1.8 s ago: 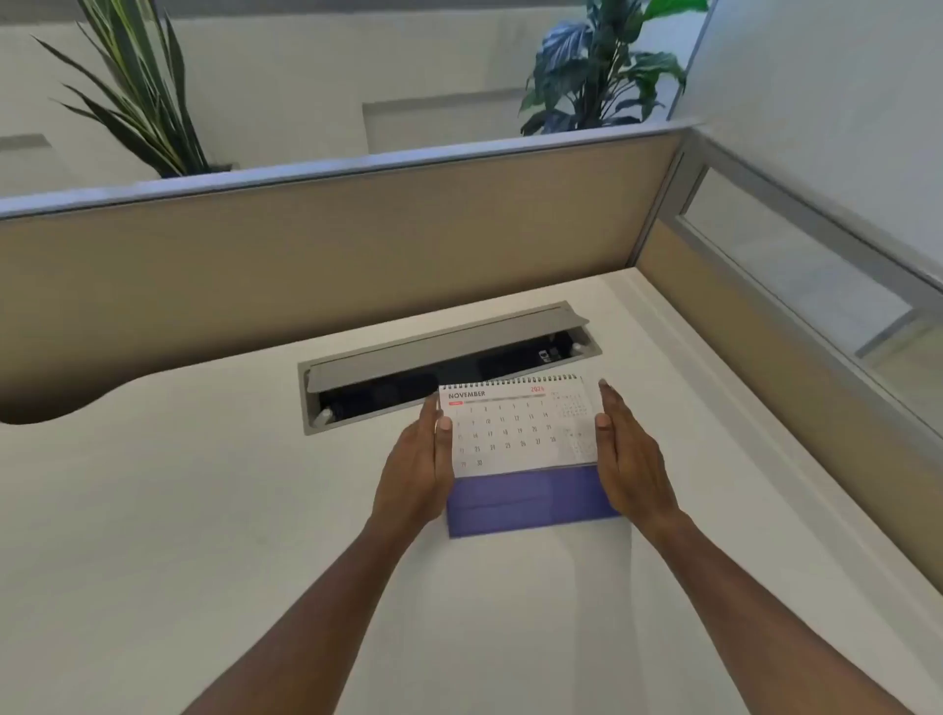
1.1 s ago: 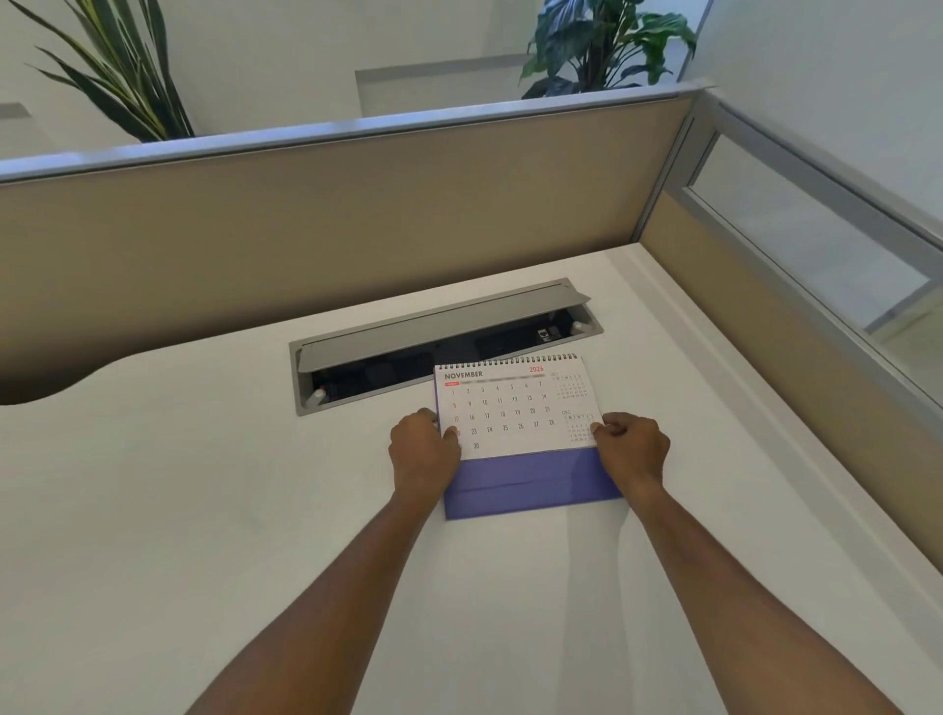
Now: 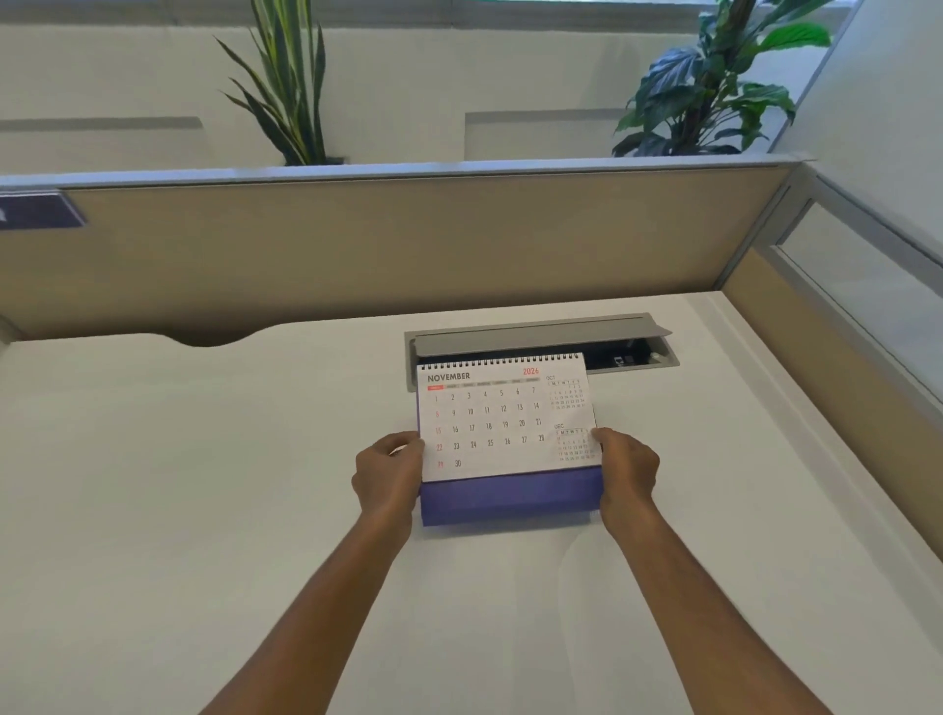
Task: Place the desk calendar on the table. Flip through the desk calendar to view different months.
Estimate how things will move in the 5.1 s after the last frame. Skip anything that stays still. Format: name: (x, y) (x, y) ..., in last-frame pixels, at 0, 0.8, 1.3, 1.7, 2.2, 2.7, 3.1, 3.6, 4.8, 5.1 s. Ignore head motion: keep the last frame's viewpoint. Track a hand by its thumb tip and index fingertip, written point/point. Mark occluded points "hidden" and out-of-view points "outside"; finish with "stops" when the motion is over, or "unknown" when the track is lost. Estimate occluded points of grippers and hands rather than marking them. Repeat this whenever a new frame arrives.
spiral desk calendar with blue base: (508, 438) (219, 525) (151, 561) (184, 563) (220, 563) (229, 555) (231, 554) (230, 554) (185, 581) (178, 589)
left hand: (414, 443)/(418, 435) (67, 562)/(111, 556) outside/(16, 634) (56, 634)/(84, 610) (92, 660)/(114, 637) (108, 662)/(104, 655) (99, 675)/(98, 643) (104, 676)/(111, 643) outside/(59, 697) outside
right hand: (595, 435)/(590, 446) (325, 466)/(301, 468) (281, 489)/(233, 502) (301, 512)/(260, 519) (316, 547)/(295, 541) (332, 550)/(346, 543) (326, 553)/(340, 542) (326, 553)/(333, 540) (307, 581)/(299, 565) (301, 588)/(301, 573)

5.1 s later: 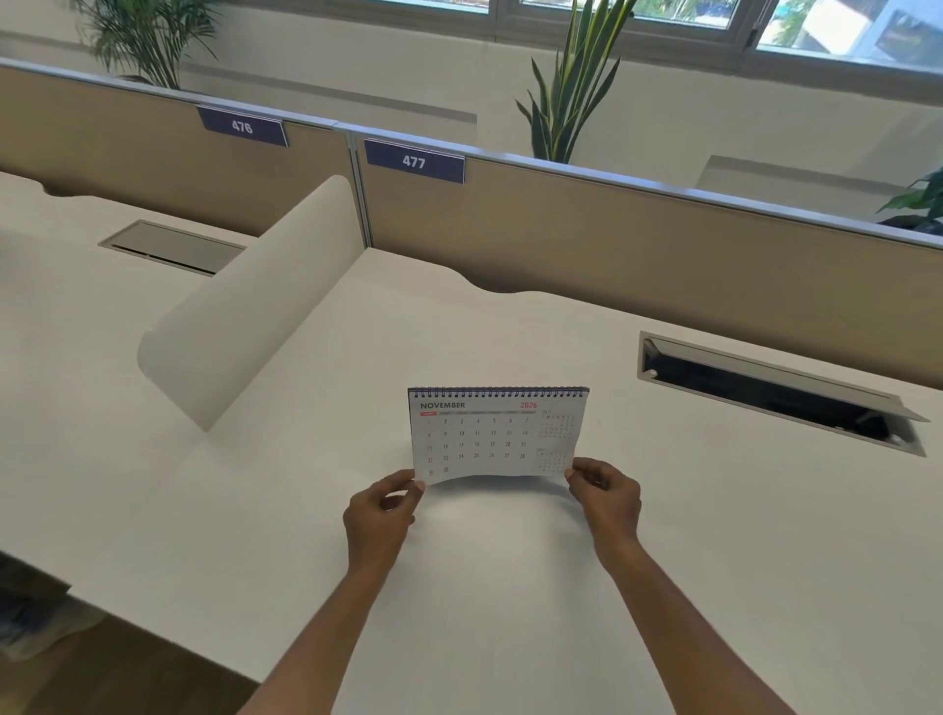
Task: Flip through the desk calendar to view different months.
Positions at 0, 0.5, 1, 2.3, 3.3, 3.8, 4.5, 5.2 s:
left hand: (418, 484)/(413, 475) (438, 490)/(424, 488) (424, 493)/(417, 484) (386, 440)/(395, 413) (414, 374)/(413, 385) (401, 441)/(407, 443) (432, 474)/(419, 470) (429, 483)/(416, 484)
right hand: (567, 473)/(572, 463) (565, 478)/(572, 473) (564, 479)/(572, 473) (619, 440)/(605, 430) (583, 376)/(576, 387) (589, 445)/(582, 447) (563, 476)/(571, 472) (568, 485)/(575, 483)

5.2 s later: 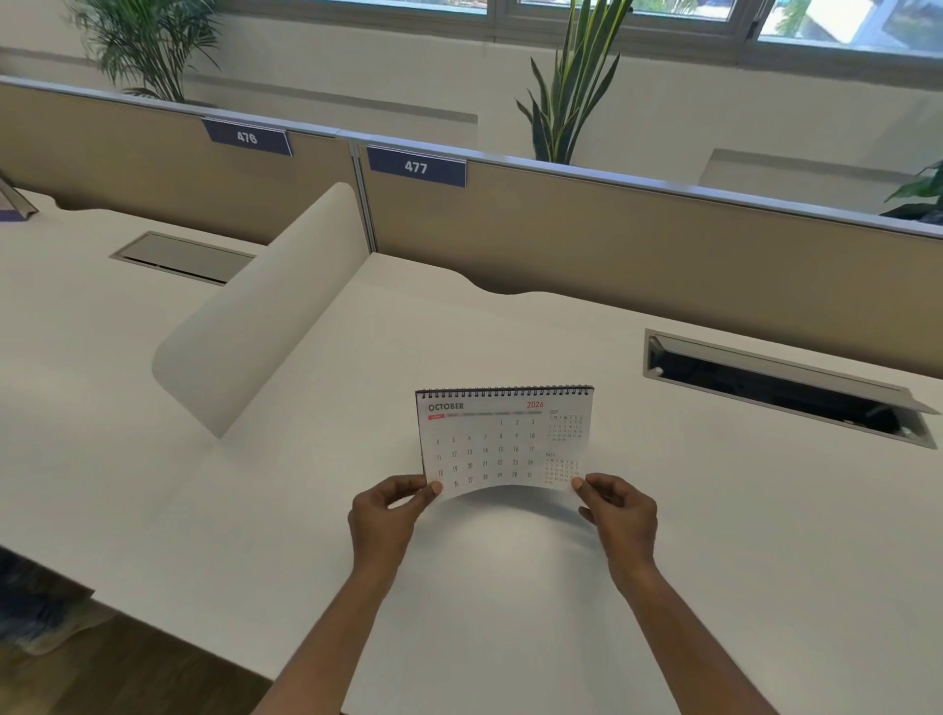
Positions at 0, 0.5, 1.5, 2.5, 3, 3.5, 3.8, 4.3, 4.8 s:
left hand: (438, 485)/(426, 486) (422, 481)/(419, 472) (417, 381)/(418, 379) (414, 450)/(415, 444) (431, 480)/(422, 470) (437, 490)/(426, 485) (420, 476)/(428, 478) (412, 443)/(412, 422) (420, 387)/(420, 384)
right hand: (576, 484)/(583, 482) (604, 467)/(593, 466) (605, 375)/(594, 375) (584, 447)/(584, 444) (572, 474)/(579, 471) (583, 477)/(588, 474) (594, 478)/(589, 474) (608, 427)/(606, 411) (598, 378)/(589, 381)

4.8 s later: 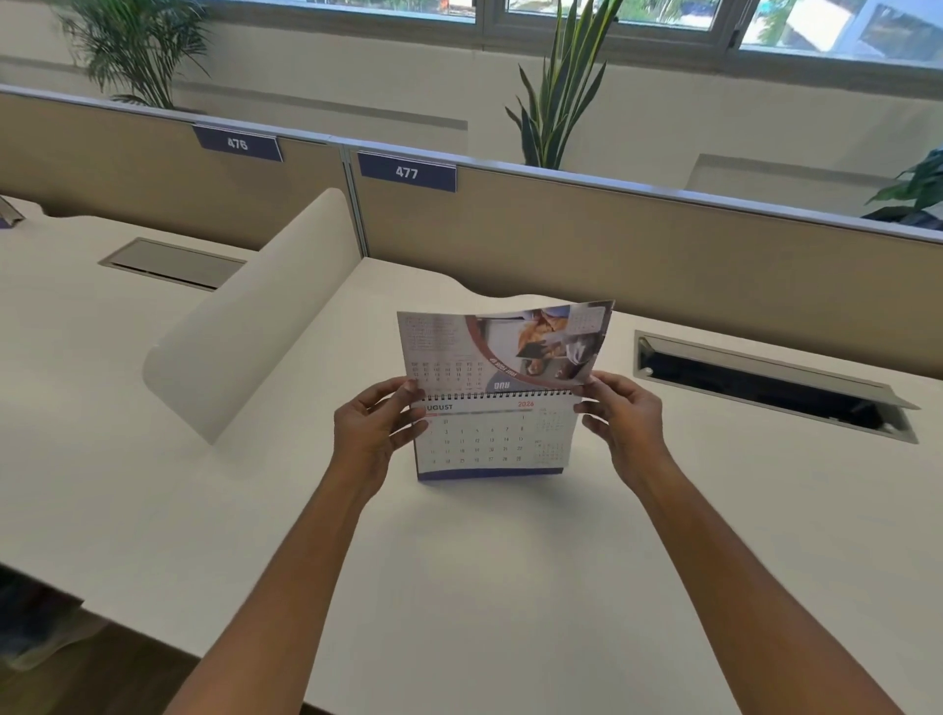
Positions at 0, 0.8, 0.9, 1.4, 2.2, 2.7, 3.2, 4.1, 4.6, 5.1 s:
left hand: (413, 388)/(413, 385) (413, 391)/(413, 398) (410, 392)/(411, 400) (413, 464)/(415, 456) (424, 494)/(412, 486) (423, 492)/(418, 486) (401, 447)/(402, 437) (411, 374)/(410, 370) (414, 379)/(416, 396) (394, 394)/(412, 412)
right hand: (587, 377)/(579, 380) (586, 389)/(573, 393) (587, 391)/(571, 399) (575, 461)/(571, 451) (570, 483)/(580, 475) (578, 477)/(576, 476) (606, 435)/(603, 425) (589, 371)/(583, 371) (582, 380)/(577, 389) (591, 396)/(574, 412)

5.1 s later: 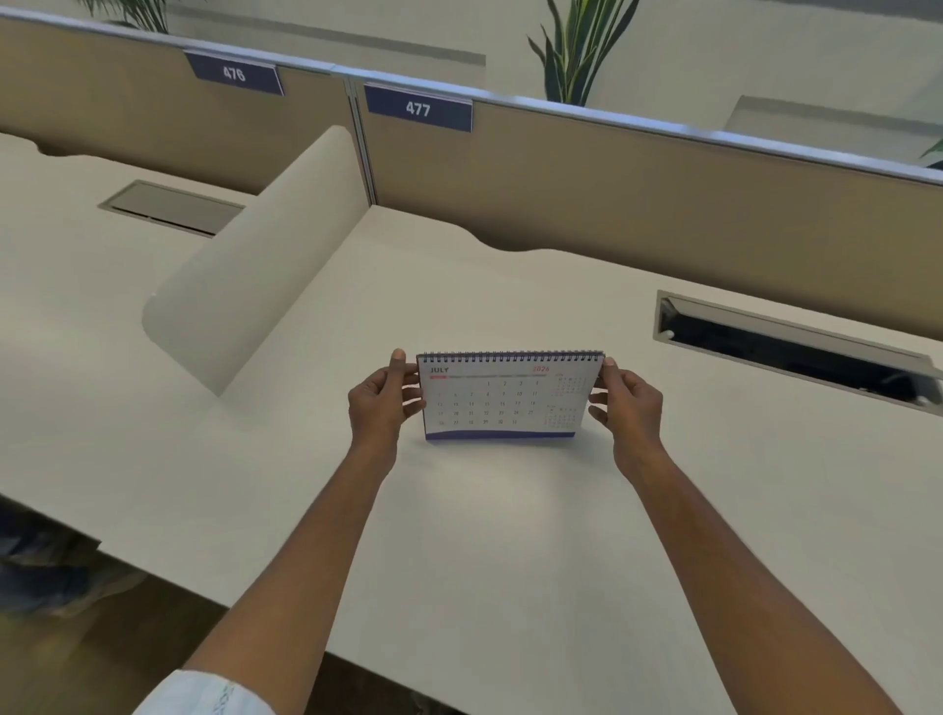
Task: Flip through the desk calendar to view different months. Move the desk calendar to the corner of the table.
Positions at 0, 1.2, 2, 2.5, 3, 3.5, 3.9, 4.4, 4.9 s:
left hand: (401, 354)/(420, 372) (436, 445)/(426, 440) (406, 407)/(406, 376) (423, 346)/(425, 338) (418, 347)/(422, 349) (417, 344)/(420, 359) (418, 347)/(436, 359) (409, 393)/(429, 401) (417, 426)/(435, 407)
right hand: (610, 362)/(590, 378) (585, 437)/(589, 428) (615, 400)/(619, 382) (619, 347)/(608, 341) (606, 342)/(597, 345) (606, 344)/(594, 360) (608, 350)/(587, 355) (588, 409)/(571, 401) (580, 437)/(553, 409)

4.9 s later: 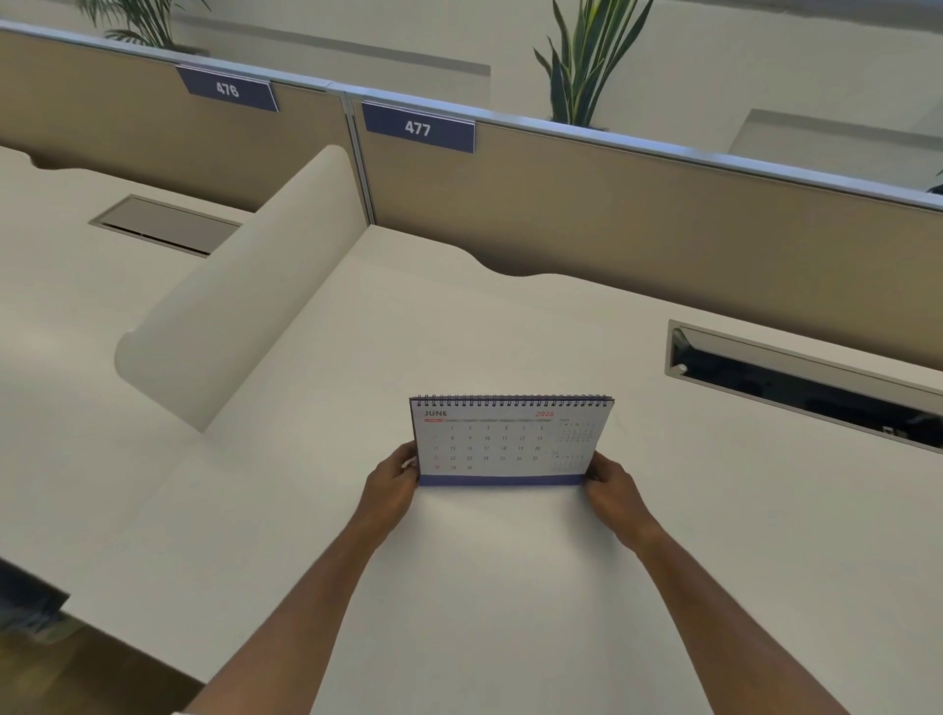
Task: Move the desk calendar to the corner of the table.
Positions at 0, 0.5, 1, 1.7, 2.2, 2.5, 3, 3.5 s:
spiral desk calendar with blue base: (507, 441) (506, 439) (509, 437) (458, 335) (430, 307) (405, 287) (407, 275) (406, 273)
left hand: (411, 470)/(431, 448) (407, 450)/(430, 444) (410, 426)/(442, 435) (351, 331)/(394, 348) (334, 307)/(370, 325) (323, 290)/(350, 305) (339, 289)/(348, 296) (338, 285)/(353, 299)
right hand: (587, 485)/(558, 453) (586, 494)/(567, 443) (581, 478)/(569, 431) (533, 365)/(524, 330) (493, 333)/(482, 301) (471, 314)/(460, 282) (468, 307)/(462, 280) (467, 305)/(458, 279)

